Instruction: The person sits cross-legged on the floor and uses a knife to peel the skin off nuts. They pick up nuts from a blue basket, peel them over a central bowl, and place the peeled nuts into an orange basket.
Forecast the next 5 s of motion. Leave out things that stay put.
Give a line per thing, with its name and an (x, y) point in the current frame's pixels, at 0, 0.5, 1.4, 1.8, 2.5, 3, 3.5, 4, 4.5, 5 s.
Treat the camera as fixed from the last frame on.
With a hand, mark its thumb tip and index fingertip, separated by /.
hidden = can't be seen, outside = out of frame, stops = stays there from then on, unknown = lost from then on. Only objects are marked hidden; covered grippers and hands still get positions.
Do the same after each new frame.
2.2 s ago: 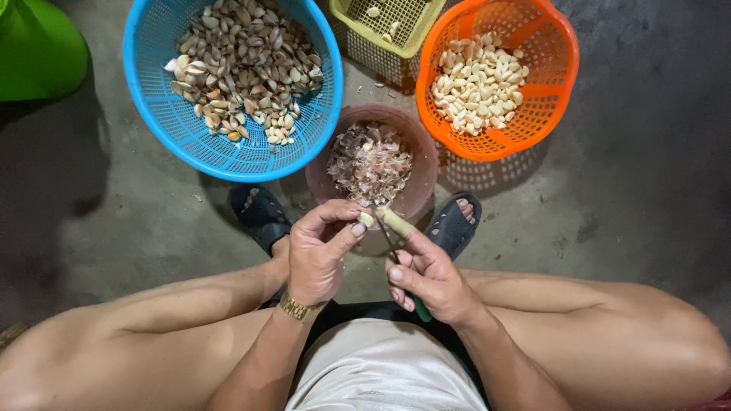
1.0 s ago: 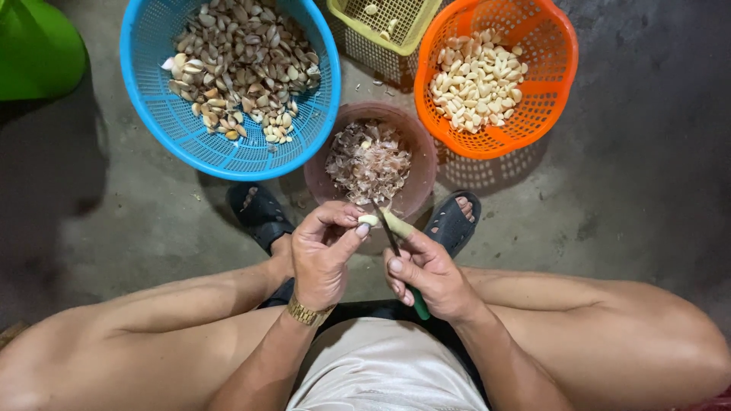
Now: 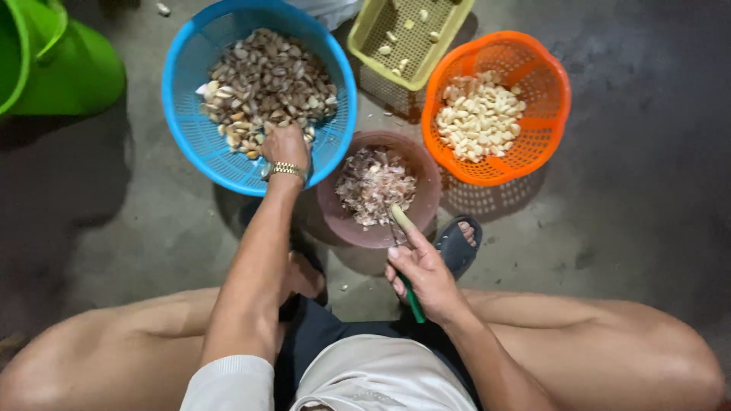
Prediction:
small knife with green handle: (403, 274) (400, 277) (401, 272) (392, 284) (404, 285) (401, 278) (400, 292) (407, 284) (412, 274) (402, 289)
garlic clove: hidden hidden (358, 199) (362, 244) (378, 248) (374, 237) (374, 247) (376, 242) stops
left hand: (298, 138)/(295, 144) (311, 139)/(306, 138) (362, 209)/(361, 193) (366, 252)/(365, 243) (377, 255)/(373, 248) (380, 243)/(372, 228) (379, 258)/(370, 240) (378, 253)/(373, 240) (363, 244)/(363, 234) (375, 248)/(367, 236)
right hand: (393, 253)/(397, 210) (389, 254)/(387, 213) (394, 264)/(387, 220) (386, 294)/(375, 246) (399, 283)/(385, 245) (396, 274)/(386, 237) (393, 296)/(385, 237) (400, 279)/(391, 234) (404, 270)/(401, 221) (391, 289)/(382, 237)

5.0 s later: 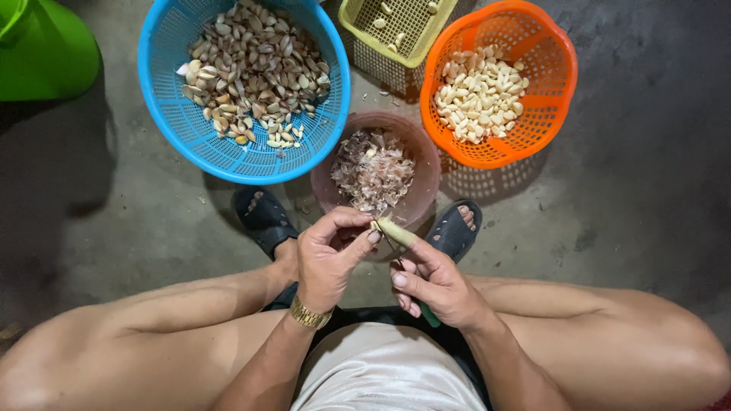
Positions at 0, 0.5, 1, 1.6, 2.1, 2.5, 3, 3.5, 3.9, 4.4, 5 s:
small knife with green handle: (407, 276) (407, 272) (405, 271) (409, 265) (413, 260) (409, 273) (416, 263) (412, 250) (411, 253) (416, 242) (410, 236)
garlic clove: (376, 226) (374, 227) (370, 221) (377, 231) (364, 225) (378, 234) (358, 215) (369, 203) (384, 210) hidden hidden
left hand: (377, 234)/(369, 221) (383, 233)/(375, 219) (368, 227)/(357, 219) (368, 230)/(368, 218) (362, 229)/(354, 217) (381, 241)/(368, 230) (355, 217)/(348, 208) (355, 195)/(358, 207) (375, 201)/(371, 213) (363, 120)/(356, 113) (280, 130)/(279, 133)
right hand: (395, 277)/(385, 222) (399, 269)/(391, 226) (394, 276)/(390, 218) (401, 264)/(395, 219) (403, 256)/(400, 210) (400, 278)/(392, 214) (409, 265)/(406, 214) (406, 240)/(404, 202) (404, 241)/(404, 200) (411, 219)/(398, 207) (387, 230)/(384, 244)

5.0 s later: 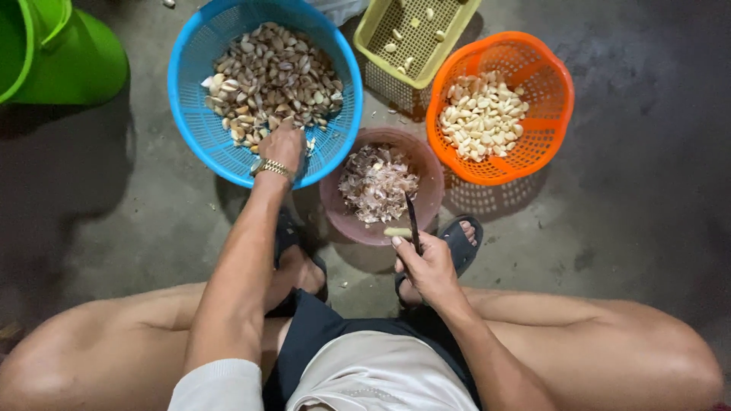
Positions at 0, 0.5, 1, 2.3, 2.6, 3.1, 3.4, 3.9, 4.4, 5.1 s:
small knife with green handle: (417, 247) (425, 245) (404, 263) (400, 282) (407, 285) (408, 273) (414, 271) (406, 281) (411, 275) (407, 279)
garlic clove: hidden hidden (354, 182) (377, 244) (385, 248) (387, 237) (367, 231) (378, 239) (381, 240) (375, 238)
left hand: (297, 139)/(295, 141) (301, 141)/(299, 138) (354, 182)/(350, 166) (381, 253)/(370, 246) (389, 258)/(379, 249) (391, 244)/(381, 233) (362, 232)/(364, 218) (388, 248)/(379, 234) (376, 244)/(373, 228) (373, 241)/(368, 227)
right hand: (394, 239)/(391, 253) (402, 239)/(396, 234) (394, 245)/(390, 208) (399, 288)/(385, 243) (401, 281)/(386, 244) (401, 269)/(394, 238) (408, 269)/(402, 231) (398, 286)/(388, 233) (402, 271)/(397, 226) (400, 279)/(393, 236)

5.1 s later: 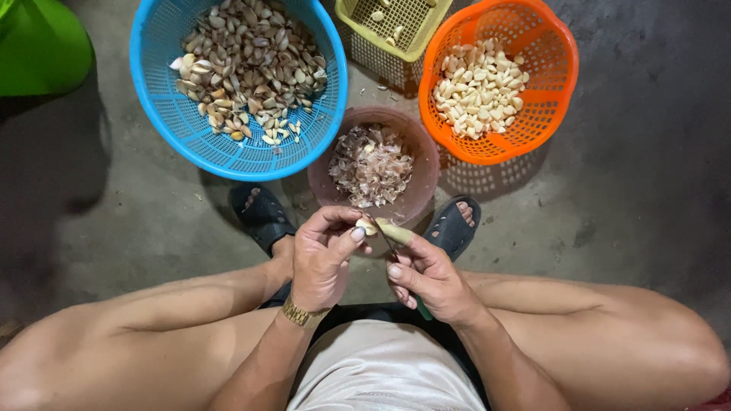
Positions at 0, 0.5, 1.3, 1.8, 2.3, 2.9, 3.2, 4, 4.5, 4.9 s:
small knife with green handle: (401, 268) (404, 263) (405, 264) (401, 273) (405, 264) (403, 267) (403, 268) (410, 241) (399, 248) (400, 253)
left hand: (364, 231)/(358, 216) (361, 231)/(361, 215) (372, 231)/(368, 222) (375, 235)/(370, 227) (373, 234)/(371, 224) (368, 231)/(361, 226) (372, 232)/(362, 226) (442, 130)/(436, 88) (278, 105)/(275, 106) (289, 115)/(293, 104)
right hand: (394, 268)/(384, 224) (398, 267)/(390, 221) (395, 269)/(389, 210) (394, 279)/(385, 228) (399, 267)/(386, 222) (395, 274)/(384, 222) (396, 271)/(385, 223) (400, 229)/(400, 204) (387, 236)/(391, 193) (387, 236)/(388, 195)

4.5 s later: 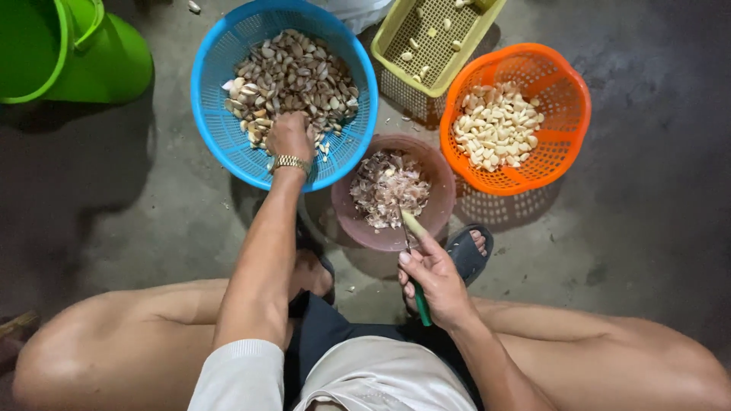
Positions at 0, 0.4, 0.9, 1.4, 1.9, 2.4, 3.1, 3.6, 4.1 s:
small knife with green handle: (413, 269) (415, 275) (416, 282) (410, 288) (418, 291) (423, 280) (421, 286) (421, 289) (421, 293)
garlic clove: hidden hidden (384, 226) (387, 244) (396, 249) (397, 239) (387, 242) (397, 248) (395, 246)
left hand: (309, 127)/(306, 128) (320, 137)/(324, 128) (381, 236)/(378, 224) (386, 250)/(381, 248) (394, 257)/(390, 254) (391, 246)/(395, 240) (383, 244)/(381, 216) (401, 257)/(395, 245) (397, 253)/(391, 239)
right hand: (403, 256)/(409, 216) (403, 257)/(407, 218) (411, 276)/(403, 228) (406, 294)/(394, 241) (412, 282)/(399, 244) (419, 272)/(409, 239) (414, 289)/(406, 238) (413, 284)/(405, 238) (412, 293)/(405, 236)

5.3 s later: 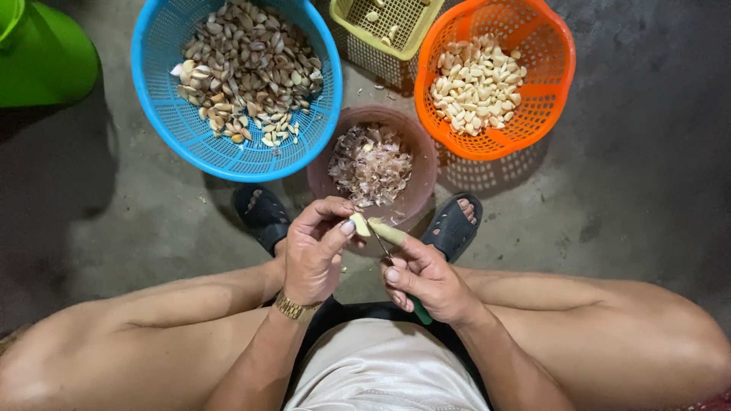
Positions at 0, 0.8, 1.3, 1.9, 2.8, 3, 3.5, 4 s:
small knife with green handle: (397, 273) (396, 269) (406, 254) (415, 247) (399, 264) (397, 263) (398, 264) (409, 249)
garlic clove: (360, 225) (363, 223) (361, 219) (393, 238) (367, 226) (367, 229) (372, 231) (370, 218)
left hand: (351, 222)/(346, 212) (364, 226)/(354, 212) (365, 227)/(352, 214) (386, 245)/(377, 238) (375, 237)/(368, 220) (376, 238)/(368, 226) (376, 237)/(370, 231) (363, 218)/(372, 210)
right hand: (388, 274)/(375, 223) (388, 265)/(377, 219) (399, 247)/(395, 201) (395, 245)/(412, 194) (389, 267)/(382, 210) (389, 272)/(381, 217) (385, 271)/(380, 218) (399, 237)/(404, 192)

